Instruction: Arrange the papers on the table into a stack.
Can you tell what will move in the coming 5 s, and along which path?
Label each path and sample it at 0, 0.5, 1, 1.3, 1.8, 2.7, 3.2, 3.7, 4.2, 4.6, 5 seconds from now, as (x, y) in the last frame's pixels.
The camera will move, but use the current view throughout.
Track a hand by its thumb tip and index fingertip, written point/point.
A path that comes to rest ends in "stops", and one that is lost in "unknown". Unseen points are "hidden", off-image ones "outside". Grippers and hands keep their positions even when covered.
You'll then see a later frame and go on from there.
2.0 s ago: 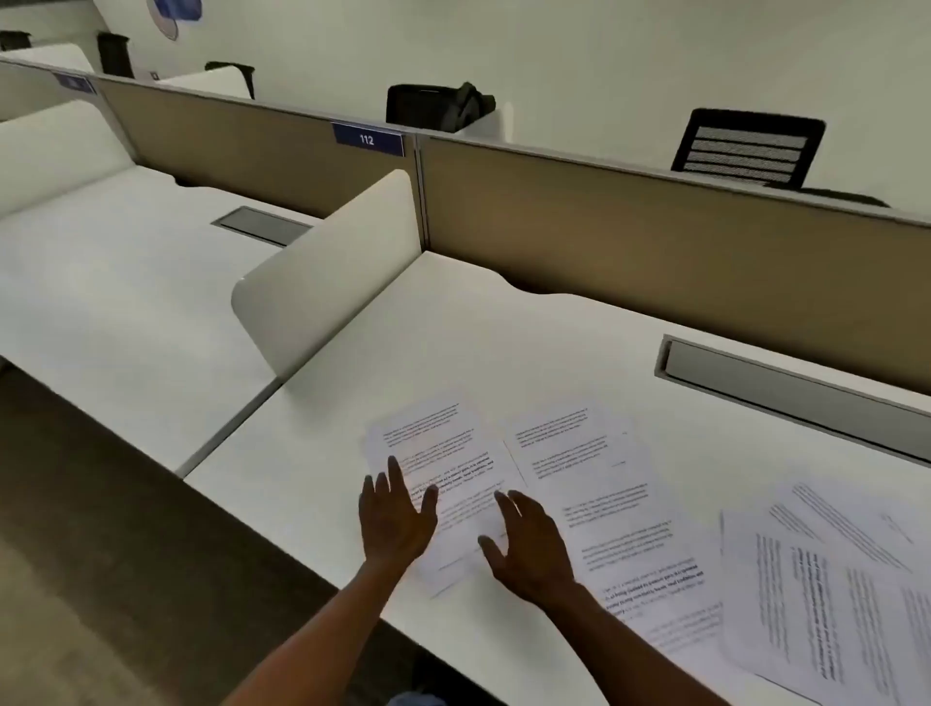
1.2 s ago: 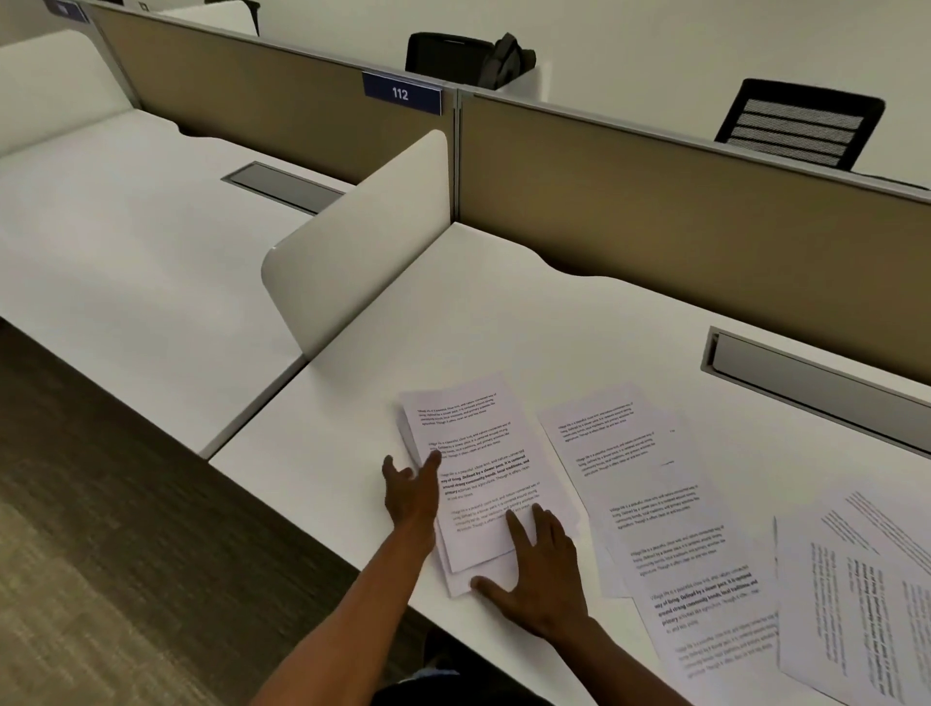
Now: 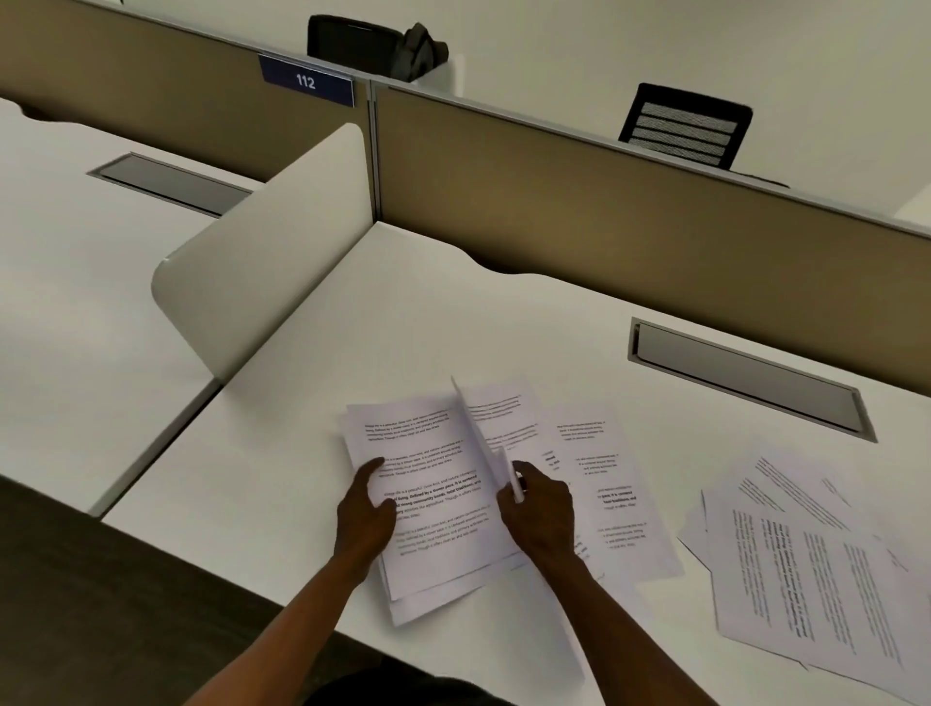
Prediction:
stack of printed papers: (425, 498) (398, 519) (423, 514) (424, 512) (409, 496) (469, 502) (516, 500) (547, 459) stops
few printed sheets: (509, 473) (446, 514) (443, 528) hidden hidden hidden hidden hidden hidden hidden hidden
single printed sheet: (611, 492) (611, 492) (611, 492) (611, 492) (579, 493) (476, 500) hidden hidden hidden hidden hidden
bunch of printed papers: (815, 575) (815, 575) (815, 575) (815, 575) (815, 575) (815, 575) (815, 575) (815, 575) (846, 591) (853, 590) (857, 596)
left hand: (389, 502)/(384, 457) (385, 481)/(387, 465) (386, 469)/(381, 463) (368, 488)/(356, 464) (348, 482)/(339, 451) (445, 471)/(419, 446) (470, 468)/(460, 408) (624, 481)/(615, 433) (779, 546)/(746, 494) (792, 543)/(765, 491) (816, 562)/(784, 492)
right hand: (507, 487)/(507, 489) (428, 497)/(436, 481) (378, 460)/(387, 459) (498, 475)/(520, 457) (525, 527)/(563, 493) (434, 547)/(453, 517) (604, 566)/(614, 551) (798, 625)/(840, 624) (838, 661)/(872, 644) (879, 626)/(914, 612) (910, 624)/outside

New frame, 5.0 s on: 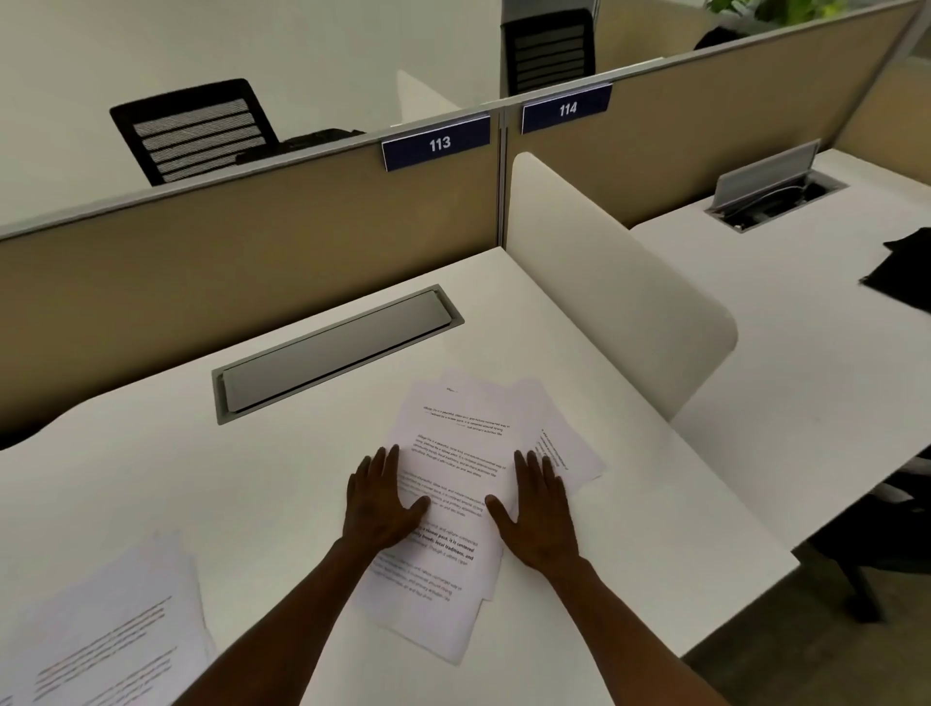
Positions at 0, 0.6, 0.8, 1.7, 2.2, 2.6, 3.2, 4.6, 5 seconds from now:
bunch of printed papers: (458, 502) (483, 512) (483, 522) (496, 538) (509, 523) (508, 528) (498, 529) (475, 539) (432, 543)
left hand: (428, 495)/(390, 445) (464, 485)/(428, 430) (459, 496)/(421, 441) (461, 507)/(425, 478) (439, 493)/(415, 475) (457, 520)/(422, 477) (451, 501)/(426, 485) (427, 546)/(408, 518) (378, 567)/(371, 531)
right hand: (491, 496)/(523, 449) (513, 519)/(564, 470) (524, 514)/(565, 468) (526, 535)/(565, 504) (564, 519)/(580, 492) (541, 529)/(571, 502) (544, 519)/(562, 490) (507, 507)/(514, 475) (455, 516)/(466, 480)

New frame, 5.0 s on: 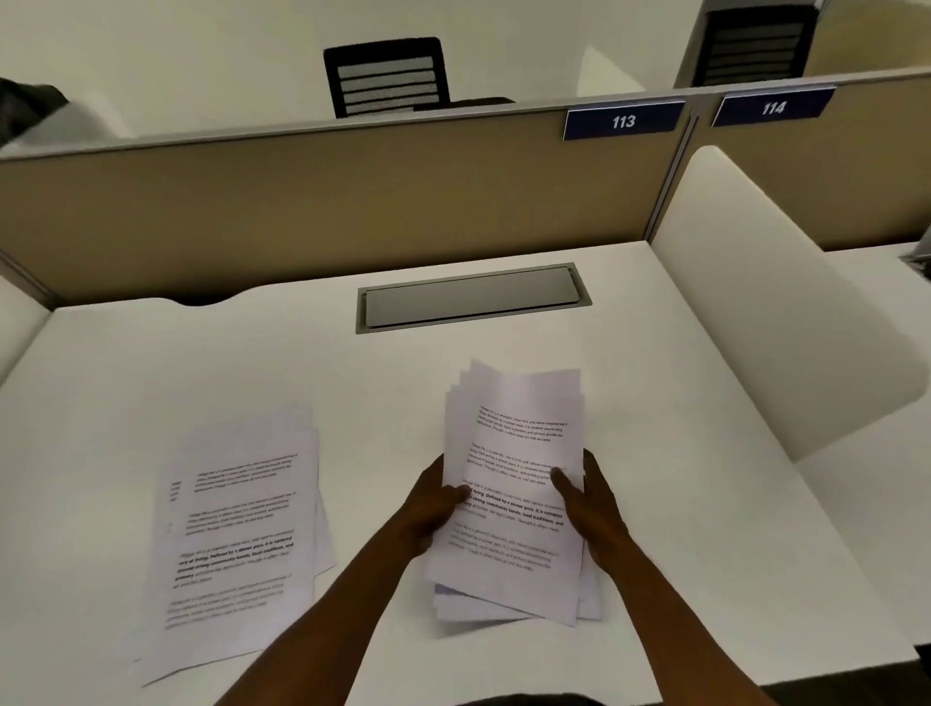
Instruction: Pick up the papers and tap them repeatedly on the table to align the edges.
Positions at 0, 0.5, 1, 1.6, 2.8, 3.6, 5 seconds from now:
stack of printed papers: (236, 542) (236, 542) (236, 542) (236, 542) (278, 529) (282, 529) (369, 438)
bunch of printed papers: (515, 492) (445, 497) (378, 416) (316, 450) hidden hidden hidden
left hand: (471, 490)/(469, 459) (400, 500)/(387, 464) (322, 474)/(302, 436) (262, 481)/(247, 454) (173, 539)/(144, 541) (184, 539)/(182, 518) (270, 455)/(267, 426)
right hand: (551, 471)/(567, 445) (478, 490)/(495, 439) (425, 441)/(432, 408) (369, 454)/(374, 433) (259, 522)/(310, 496) (272, 533)/(313, 492) (358, 466)/(379, 440)

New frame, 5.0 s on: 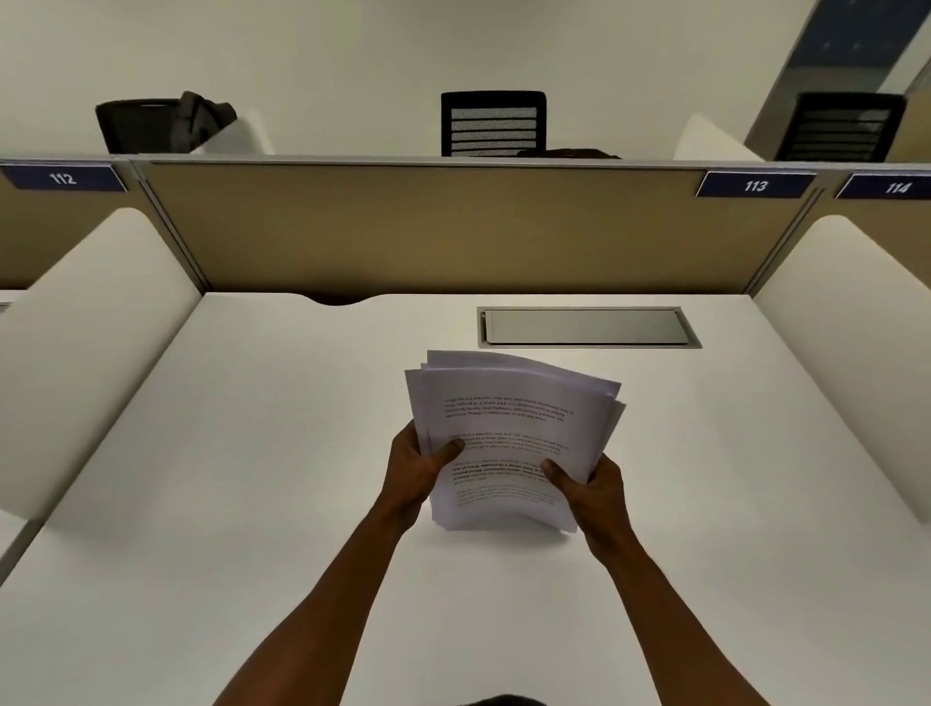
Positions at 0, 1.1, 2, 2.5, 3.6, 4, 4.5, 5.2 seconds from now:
stack of printed papers: (509, 444) (523, 446) (523, 429) (523, 436) (512, 410) (496, 418) (503, 433) (502, 452)
left hand: (464, 443)/(453, 417) (476, 450)/(467, 428) (467, 421)/(466, 401) (458, 439)/(465, 419) (456, 368)/(459, 328) (411, 384)/(414, 377) (420, 427)/(423, 416) (422, 450)/(422, 437)
right hand: (543, 463)/(553, 444) (548, 469)/(569, 442) (557, 439)/(566, 423) (556, 457)/(565, 436) (569, 412)/(555, 399) (605, 439)/(589, 403) (566, 438)/(572, 419) (562, 469)/(572, 449)

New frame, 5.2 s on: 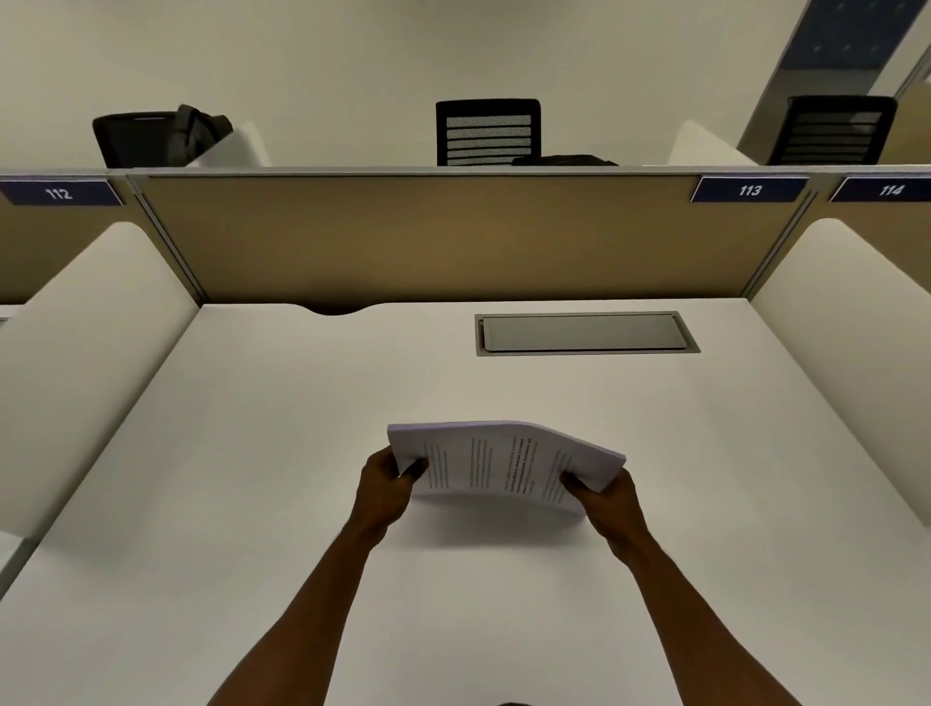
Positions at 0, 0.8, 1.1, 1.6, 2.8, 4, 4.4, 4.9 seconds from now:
stack of printed papers: (502, 461) (514, 460) (520, 441) (488, 428) (492, 451) (475, 444) (483, 451) (488, 465)
left hand: (421, 461)/(421, 448) (440, 418)/(398, 357) (480, 397)/(485, 380) (433, 401)/(439, 397) (446, 448)/(451, 439) (393, 391)/(400, 386) (392, 426)/(400, 422) (410, 474)/(409, 455)
right hand: (562, 478)/(572, 458) (580, 435)/(583, 443) (565, 403)/(567, 411) (532, 469)/(521, 425) (520, 472)/(529, 453) (622, 434)/(564, 409) (538, 466)/(541, 443) (539, 491)/(549, 470)

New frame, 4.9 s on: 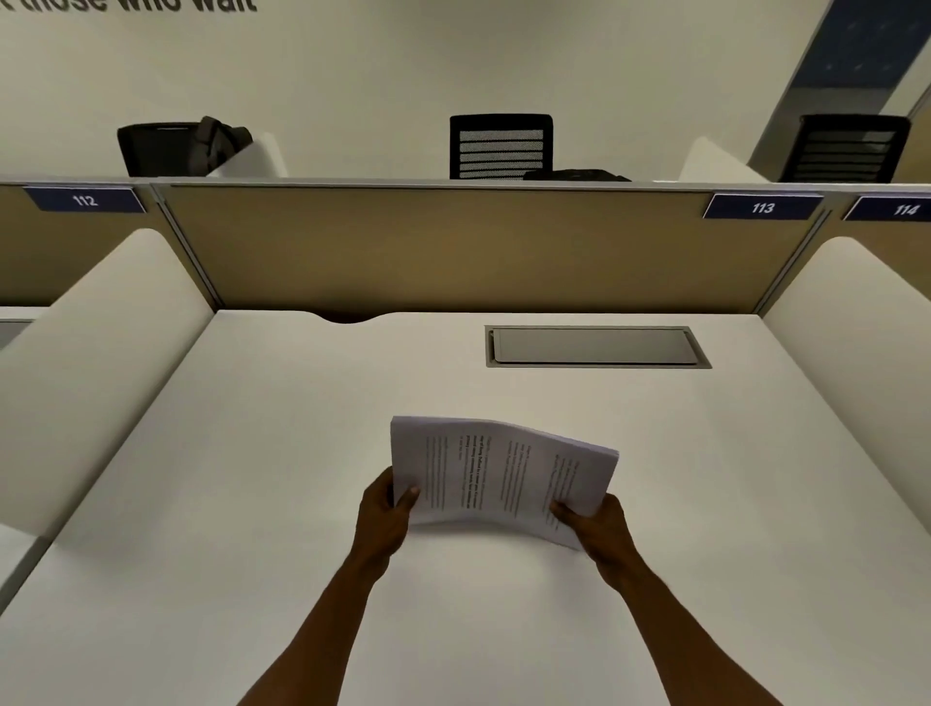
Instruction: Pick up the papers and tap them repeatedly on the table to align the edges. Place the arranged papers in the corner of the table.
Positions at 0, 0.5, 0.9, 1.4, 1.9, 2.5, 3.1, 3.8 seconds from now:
stack of printed papers: (498, 477) (497, 478) (497, 479) (498, 443) (473, 442) (392, 387) (191, 224) (235, 335)
left hand: (420, 484)/(419, 465) (406, 494)/(409, 473) (408, 500)/(410, 477) (422, 501)/(377, 464) (419, 418)/(416, 397) (323, 391)/(328, 382) (130, 216)/(118, 206) (192, 332)/(183, 320)
right hand: (549, 505)/(559, 484) (552, 508)/(560, 483) (558, 509)/(565, 489) (562, 444)/(554, 424) (536, 400)/(526, 390) (460, 377)/(442, 344) (250, 235)/(246, 212) (262, 326)/(264, 314)

